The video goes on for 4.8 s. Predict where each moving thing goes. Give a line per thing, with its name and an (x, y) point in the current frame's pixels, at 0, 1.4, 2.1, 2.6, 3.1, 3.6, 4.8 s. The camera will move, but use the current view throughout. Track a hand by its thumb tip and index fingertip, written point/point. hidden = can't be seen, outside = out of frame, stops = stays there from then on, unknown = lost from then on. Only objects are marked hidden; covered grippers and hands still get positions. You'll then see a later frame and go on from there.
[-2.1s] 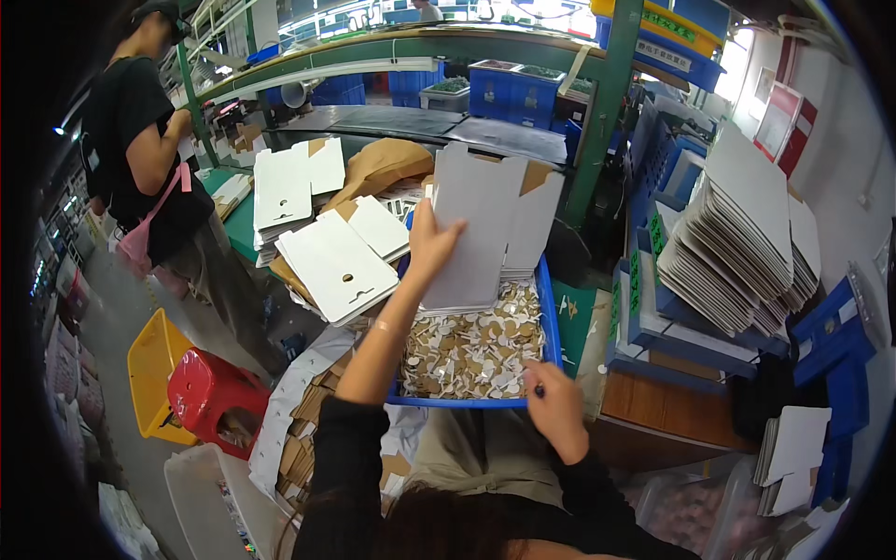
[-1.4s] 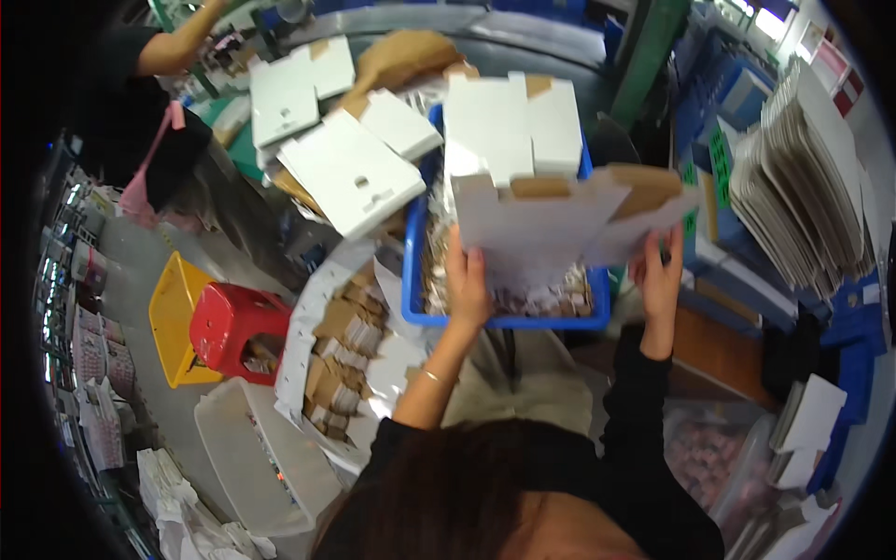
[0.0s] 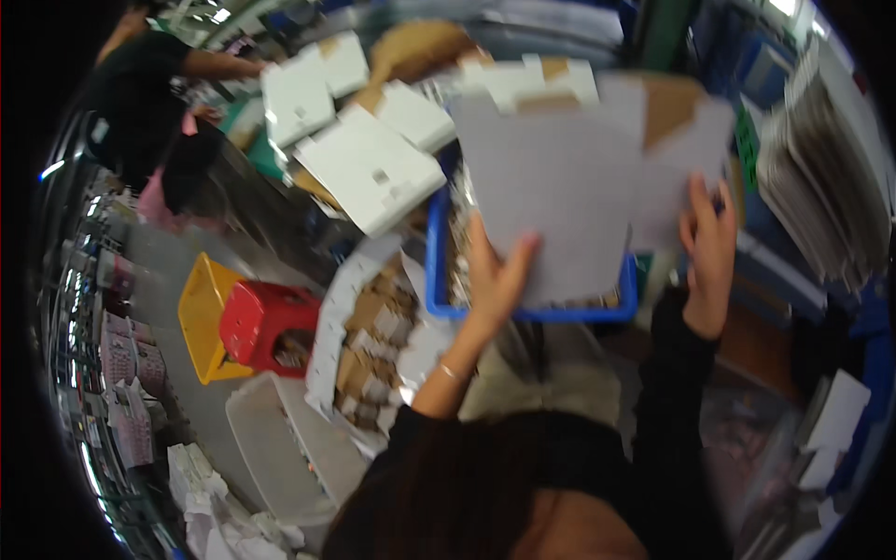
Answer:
stack of white cardboard box blanks: (585, 182) (562, 207) (560, 205) (566, 206) (559, 194) (533, 255) (543, 191)
blue-handled screwdriver: (715, 206) (591, 315) (602, 288) (587, 269) (704, 337) (612, 300) (700, 307)
left hand: (535, 239)/(507, 209) (538, 227)/(516, 217) (536, 225)/(516, 219) (541, 229)/(522, 224) (514, 212)/(512, 210) (526, 282)/(558, 269) (501, 218)/(502, 208)
right hand: (696, 183)/(692, 178) (618, 367)/(615, 375) (641, 338)/(638, 340) (610, 278)/(616, 294) (729, 364)/(724, 380) (547, 326)/(565, 295) (685, 268)/(676, 285)

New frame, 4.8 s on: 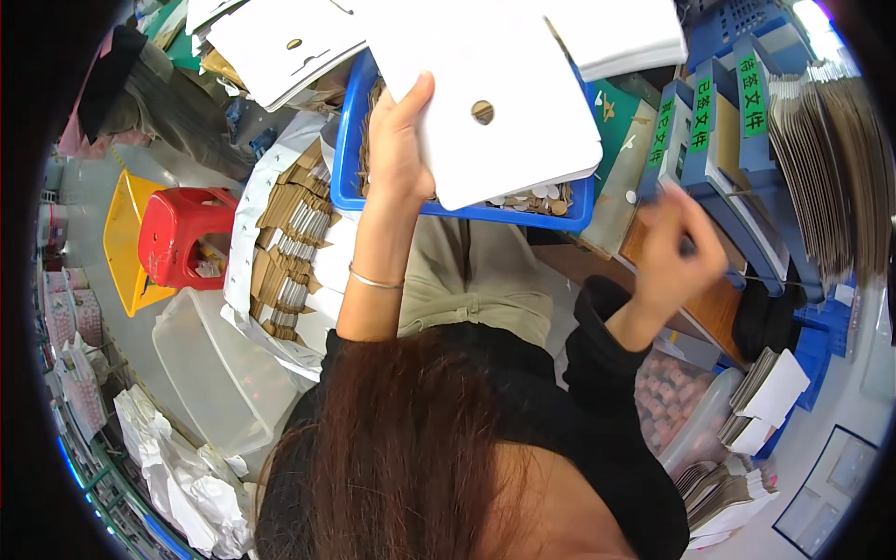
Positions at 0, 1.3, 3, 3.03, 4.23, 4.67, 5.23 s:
stack of white cardboard box blanks: (504, 59) (527, 81) (297, 23) stops
stack of white cardboard box blanks: (420, 40) (420, 40) (420, 40) (420, 40) outside (553, 84) (558, 125)
blue-handled screwdriver: (682, 242) (564, 224) (664, 292) (662, 289) (686, 328) (690, 216) (656, 201)
left hand: (442, 87)/(445, 78) (487, 101)/(459, 93) outside outside outside (466, 130)/(445, 73) (469, 146)/(454, 103)
right hand: (674, 191)/(655, 209) (602, 263)/(600, 287) (733, 351)/(684, 353) (732, 351)/(683, 354) (730, 328)/(688, 345) (691, 182)/(704, 155) (651, 170)/(657, 156)

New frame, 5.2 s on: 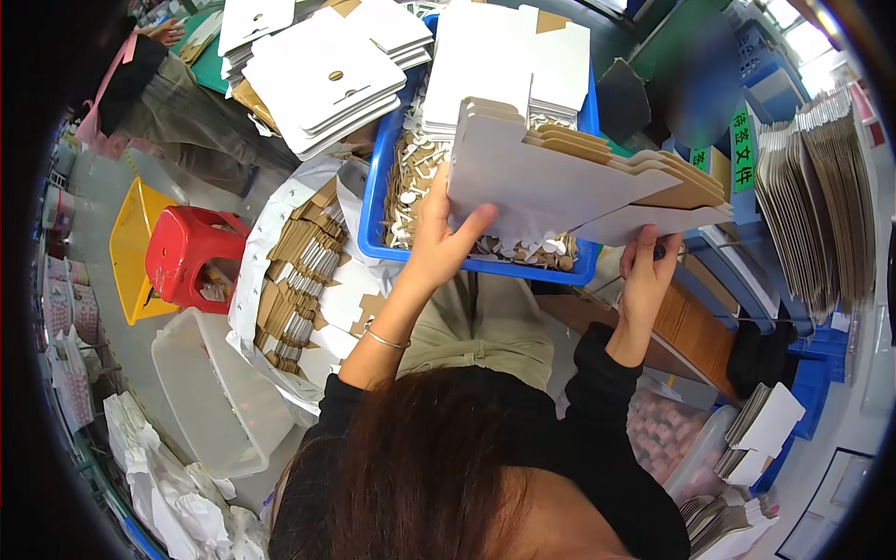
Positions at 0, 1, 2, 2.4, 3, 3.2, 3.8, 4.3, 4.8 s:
stack of white cardboard box blanks: (567, 189) (548, 157) (543, 158) (525, 138) (556, 131) (546, 126) (530, 135) (513, 132) (522, 126)
blue-handled screwdriver: (652, 255) (573, 275) (540, 291) (650, 369) (603, 289) (618, 279) (591, 282) (611, 274) (642, 288)
left hand: (488, 207)/(475, 165) (504, 155)/(495, 155) (498, 154)/(489, 156) (477, 142)/(472, 145) (469, 132)/(482, 137) (453, 130)/(470, 134) (461, 140)/(460, 133) (453, 142)/(449, 135) (444, 142)/(445, 137)
right hand: (648, 227)/(654, 213) (624, 318)/(577, 324) (560, 344)/(535, 348) (692, 450)/(648, 431) (567, 272)/(575, 276) (578, 261)/(584, 262) (569, 261)/(575, 246) (591, 251)/(590, 242) (601, 240)/(606, 225)

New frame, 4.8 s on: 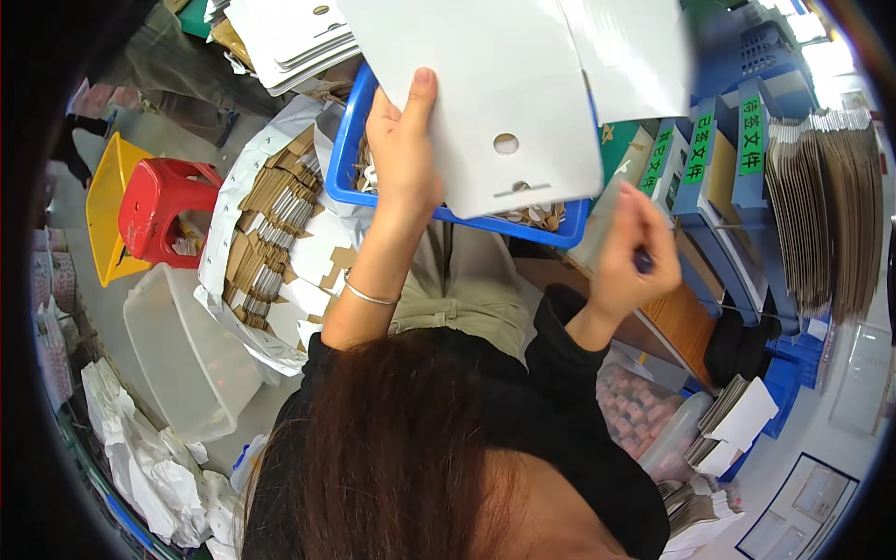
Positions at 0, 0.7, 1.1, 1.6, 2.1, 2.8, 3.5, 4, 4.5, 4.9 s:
stack of white cardboard box blanks: (521, 67) (608, 156) (581, 115) (535, 90) (541, 100) (510, 73) outside stops
stack of white cardboard box blanks: (448, 40) (448, 40) (448, 40) (448, 40) (448, 40) (448, 40) (448, 40) (448, 40) (539, 9) outside
blue-handled screwdriver: (637, 256) hidden hidden (689, 315) (601, 307) (681, 340) (666, 325) (656, 342) (652, 339) (653, 355)
left hand: (430, 76)/(433, 73) (511, 120)/(523, 139) (481, 97)/(493, 104) (455, 96)/(454, 84) (467, 105)/(461, 92) (425, 88)/(437, 90) outside/(231, 30) (470, 19)/outside (469, 20)/outside (491, 10)/outside
right hand: (597, 199)/(604, 183) (577, 242)/(596, 207) (578, 226)/(582, 221) (741, 391)/(689, 357) (686, 432)/(607, 400) (727, 454)/(686, 427) (709, 407)/(664, 384) (688, 423)/(645, 397) (691, 403)/(649, 387) (691, 358)/(647, 355)

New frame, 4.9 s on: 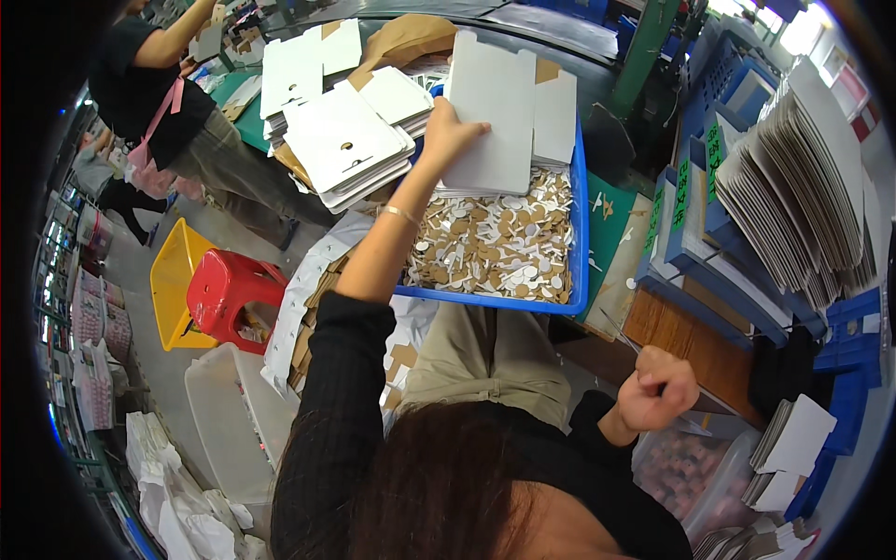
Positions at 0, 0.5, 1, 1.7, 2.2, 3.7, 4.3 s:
stack of white cardboard box blanks: (507, 115) (525, 200) (539, 228) (545, 233) (528, 90) (551, 184) (524, 193)
blue-handled screwdriver: (650, 384) (642, 250) (620, 282) (619, 284) hidden (646, 229) (666, 247)
left hand: (490, 126)/(460, 112) (465, 236)/(437, 201) (464, 238)/(449, 206) (478, 248)/(445, 201) (478, 90)/(442, 53) (482, 207)/(469, 174) (486, 220)/(467, 188)
right hand: (685, 378)/(647, 386) (654, 208)/(660, 191) (629, 245)/(625, 244) (626, 250)/(634, 230) (612, 84)/(616, 87) (635, 202)/(639, 196) (668, 215)/(660, 196)

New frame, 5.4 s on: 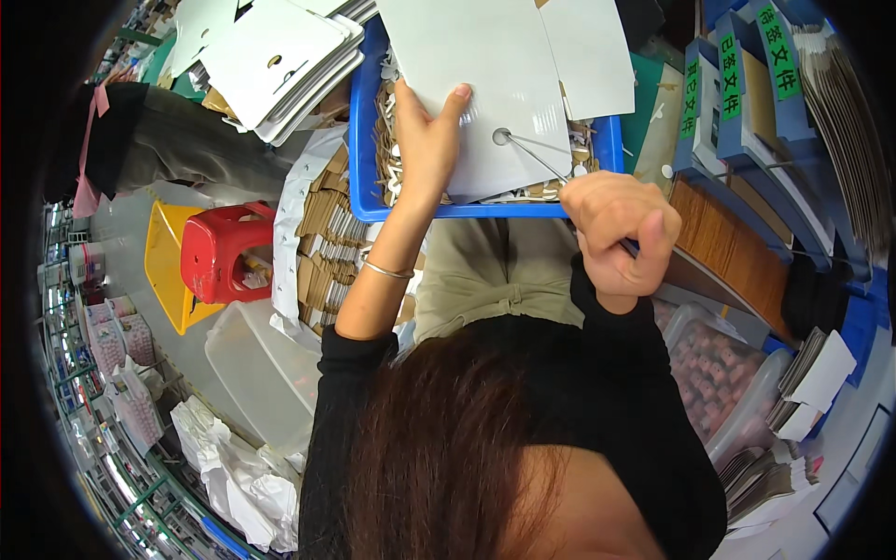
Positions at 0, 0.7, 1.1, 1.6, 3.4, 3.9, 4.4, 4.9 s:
stack of white cardboard box blanks: (501, 81) (498, 78) (503, 83) (524, 82) (512, 63) (501, 58) (528, 68) (518, 48)
blue-handled screwdriver: (574, 188) (613, 187) (598, 213) (560, 190) hidden (703, 267) (605, 221) (649, 273)
left hand: (465, 92)/(432, 82) (459, 94)/(431, 84) (462, 93)/(433, 85) (479, 98)/(450, 89) (426, 90)/(435, 84) (464, 67)/(434, 58) (490, 82)/(461, 76) (473, 86)/(444, 70)
right hand: (650, 215)/(598, 257) (628, 181)/(617, 187) (608, 213)/(602, 210) (562, 195)/(559, 198) (597, 209)/(590, 168) (767, 333)/(704, 326) (693, 263)/(630, 284) (714, 352)/(678, 351)

